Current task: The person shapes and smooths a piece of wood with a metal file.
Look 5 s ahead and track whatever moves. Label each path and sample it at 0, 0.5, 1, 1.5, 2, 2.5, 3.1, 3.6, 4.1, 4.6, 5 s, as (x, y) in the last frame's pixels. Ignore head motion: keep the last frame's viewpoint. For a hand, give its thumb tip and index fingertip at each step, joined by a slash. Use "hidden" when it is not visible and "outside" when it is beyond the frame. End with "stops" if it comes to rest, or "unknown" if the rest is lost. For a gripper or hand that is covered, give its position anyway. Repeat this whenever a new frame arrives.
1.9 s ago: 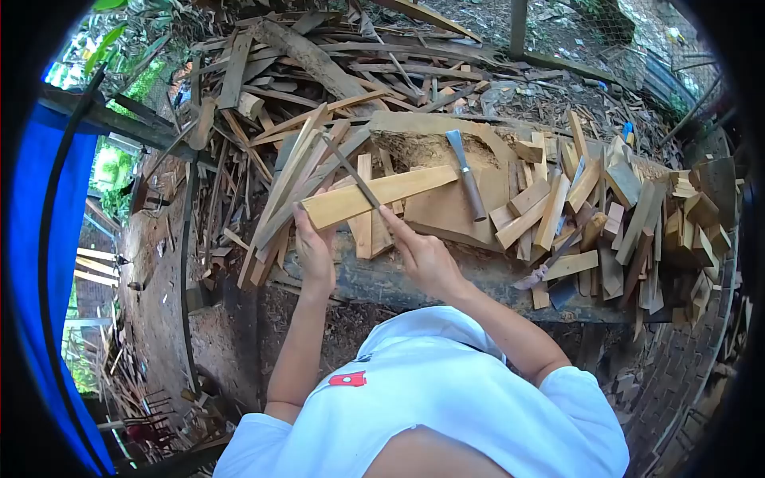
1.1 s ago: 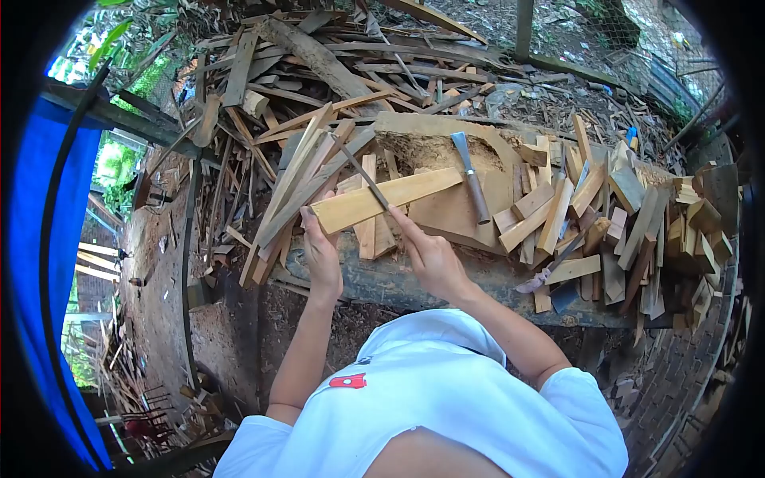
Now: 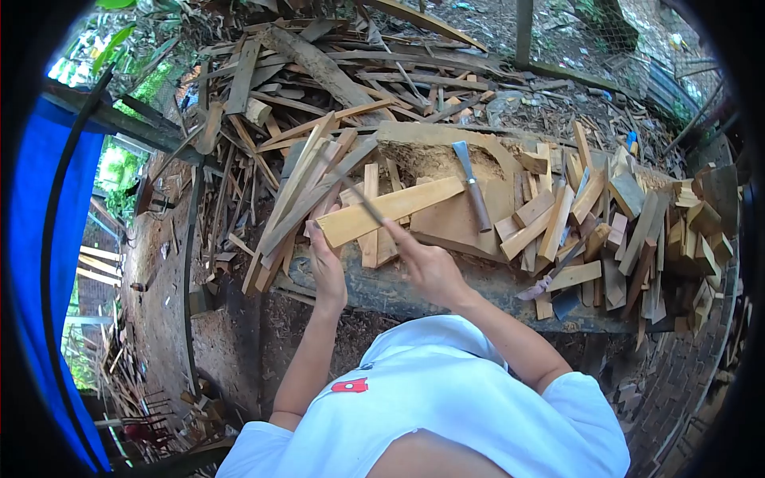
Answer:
metal file: (353, 189) (373, 186) (399, 184) (379, 189) (350, 189) (339, 184) (381, 187) (365, 187) (354, 184) (403, 197) (407, 191)
left hand: (307, 225)/(331, 206) (305, 227)/(331, 210) (317, 221)/(339, 210) (306, 218)/(319, 211) (307, 216)/(299, 205) (317, 222)/(302, 204) (310, 225)/(299, 210) (318, 227)/(310, 211) (325, 226)/(319, 212) stops
right hand: (403, 256)/(389, 218) (415, 249)/(401, 214) (433, 236)/(426, 208) (416, 238)/(405, 213) (404, 240)/(388, 207) (396, 248)/(378, 212) (424, 240)/(413, 210) (414, 242)/(401, 212) (412, 245)/(400, 214) (425, 238)/(416, 210) (433, 232)/(425, 203)

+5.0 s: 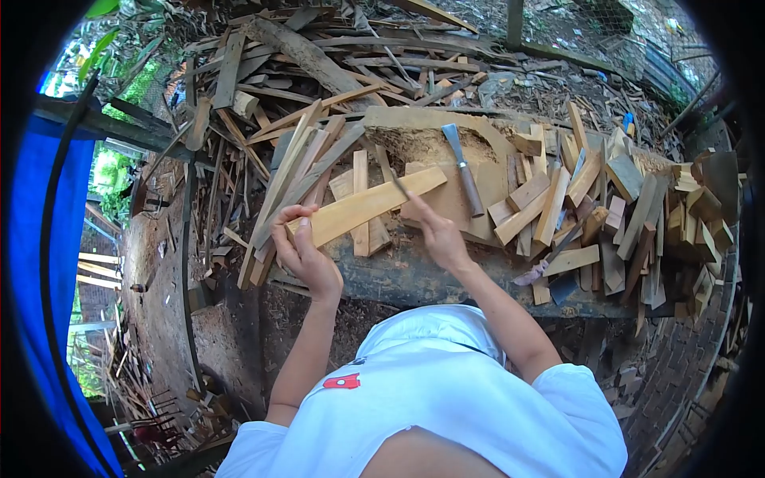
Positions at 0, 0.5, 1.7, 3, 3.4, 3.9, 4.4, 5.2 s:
metal file: (393, 178) (424, 171) (437, 169) (433, 172) (434, 173) (357, 181) (281, 186) (323, 174)
left hand: (301, 221)/(298, 210) (302, 223)/(299, 213) (297, 221)/(297, 211) (297, 214)/(294, 203) (274, 215)/(282, 183) (269, 214)/(253, 193) (278, 214)/(261, 193) (281, 219)/(260, 196)
right hand: (422, 219)/(413, 190) (441, 208)/(436, 183) (443, 195)/(441, 175) (445, 203)/(438, 181) (441, 206)/(439, 183) (389, 226)/(374, 191) (360, 238)/(333, 201) (383, 235)/(364, 200)

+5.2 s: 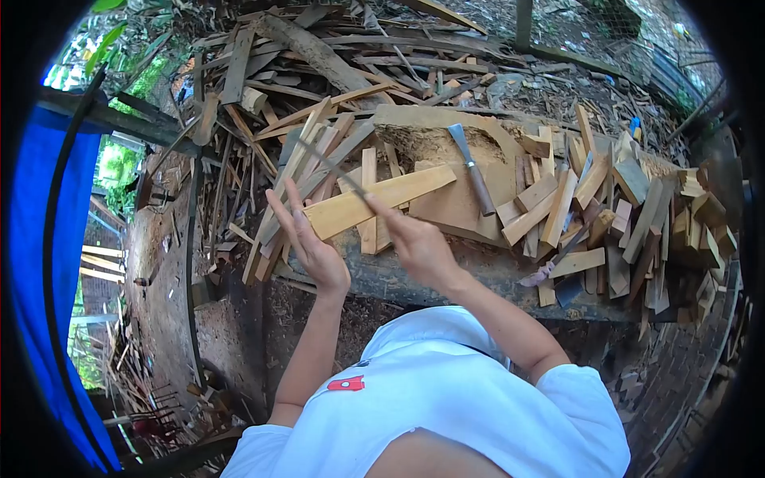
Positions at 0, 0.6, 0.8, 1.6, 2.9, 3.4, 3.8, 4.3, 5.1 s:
metal file: (335, 170) (399, 172) (354, 167) (355, 165) (412, 155) (443, 168) (446, 167) (446, 162) (447, 160)
left hand: (293, 213)/(271, 189) (291, 220)/(307, 212) (296, 214)/(310, 209) (294, 215)/(310, 211) (294, 203)/(312, 200) stops
right hand: (394, 232)/(376, 197) (424, 216)/(415, 188) (413, 225)/(398, 194) (413, 221)/(400, 193) (442, 208)/(436, 182) (452, 199)/(448, 176) (455, 200)/(452, 178) stops

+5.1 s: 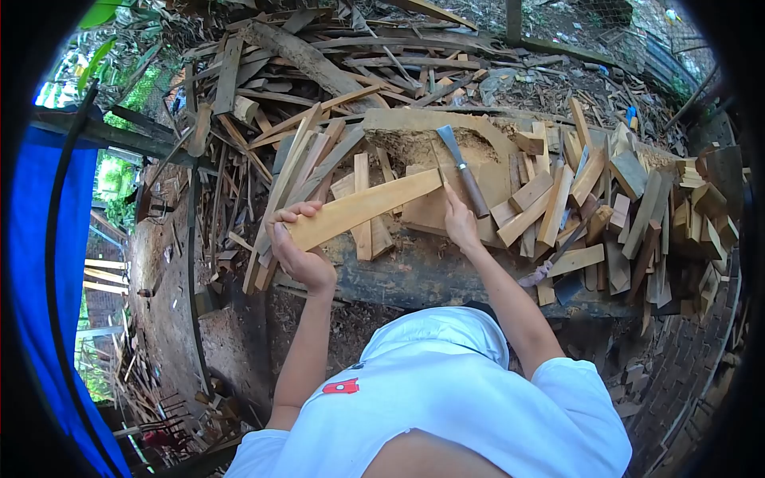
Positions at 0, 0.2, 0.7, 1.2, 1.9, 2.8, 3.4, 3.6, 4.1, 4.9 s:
metal file: (438, 164) (417, 177) (433, 163) (390, 166) (355, 186) (418, 171) (391, 171) (432, 169) stops
right hand: (448, 202)/(447, 180) (433, 211)/(429, 186) (444, 206)/(441, 182) (422, 217)/(411, 189) (399, 236)/(383, 205) (445, 216)/(436, 191) (425, 215)/(415, 186) (444, 205)/(439, 182) (448, 202)/(446, 181) (445, 196)/(440, 176)

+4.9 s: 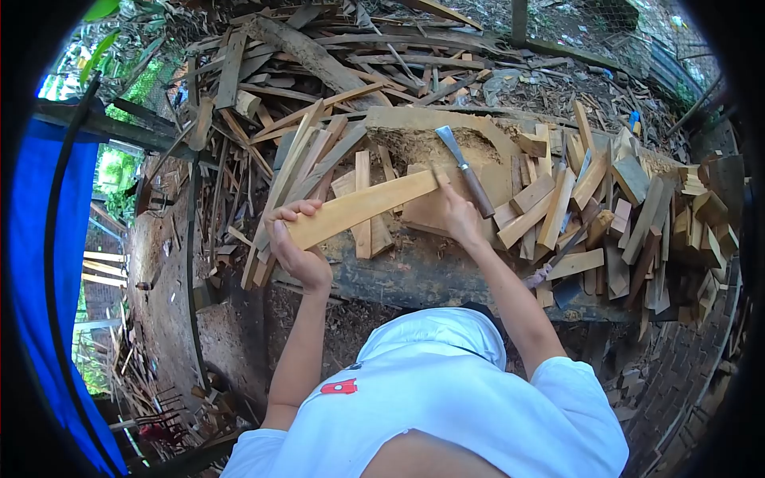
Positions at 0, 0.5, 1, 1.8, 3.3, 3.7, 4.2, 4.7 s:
tapered light wooden piece: (366, 204) (367, 203) (368, 205) (363, 205) (353, 205) (349, 201) (369, 209) (365, 208)
metal file: (433, 171) (406, 158) (432, 174) (438, 163) hidden (443, 174) (416, 165) (443, 166)
left hand: (277, 221)/(293, 217) (290, 218)/(292, 213) (292, 220)/(292, 215) (325, 227)/(299, 185) (312, 233)/(283, 175) (306, 218)/(292, 192) (314, 213)/(301, 199) (309, 210)/(297, 194)
right hand: (447, 197)/(442, 176) (433, 202)/(427, 179) (445, 210)/(442, 187) (454, 202)/(447, 177) (461, 204)/(460, 186) (458, 207)/(458, 189) (441, 211)/(433, 185) (460, 209)/(452, 186)

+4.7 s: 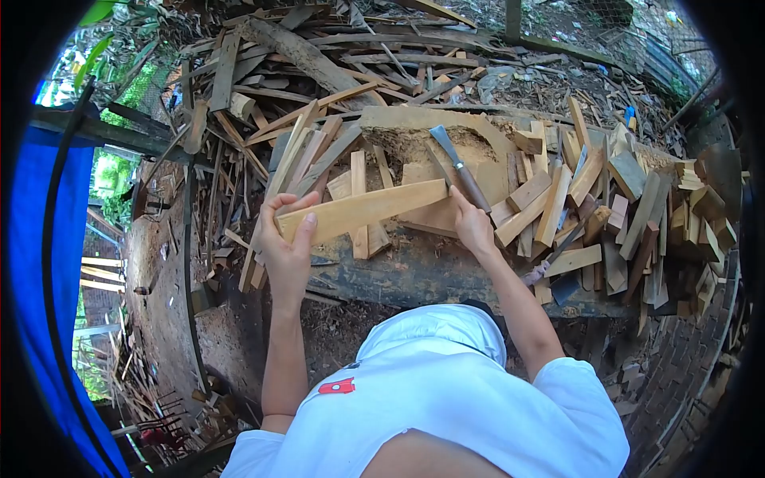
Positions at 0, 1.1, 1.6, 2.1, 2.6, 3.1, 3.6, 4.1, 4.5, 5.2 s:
tapered light wooden piece: (361, 209) (359, 202) (355, 210) (354, 212) (352, 211) (347, 216) (355, 225) (352, 224) (350, 228) (359, 232)
metal file: (439, 165) (399, 159) (375, 169) (375, 167) (428, 167) (429, 166) (401, 168) (419, 171) (426, 171) (440, 174)
left hand: (305, 212)/(292, 196) (327, 232)/(304, 178) (321, 247)/(311, 222) (321, 249)/(310, 225) (318, 248)/(306, 222) (308, 246)/(304, 221) (298, 240)/(293, 218) (292, 235)/(288, 223) (294, 238)/(289, 224) (311, 254)/(305, 238)
right hand: (457, 208)/(449, 185) (426, 208)/(420, 183) (412, 215)/(399, 184) (412, 209)/(400, 183) (441, 187)/(435, 172) (446, 188)/(440, 172) (429, 215)/(422, 192) (439, 207)/(433, 186) (445, 210)/(440, 187) (453, 212)/(450, 190)

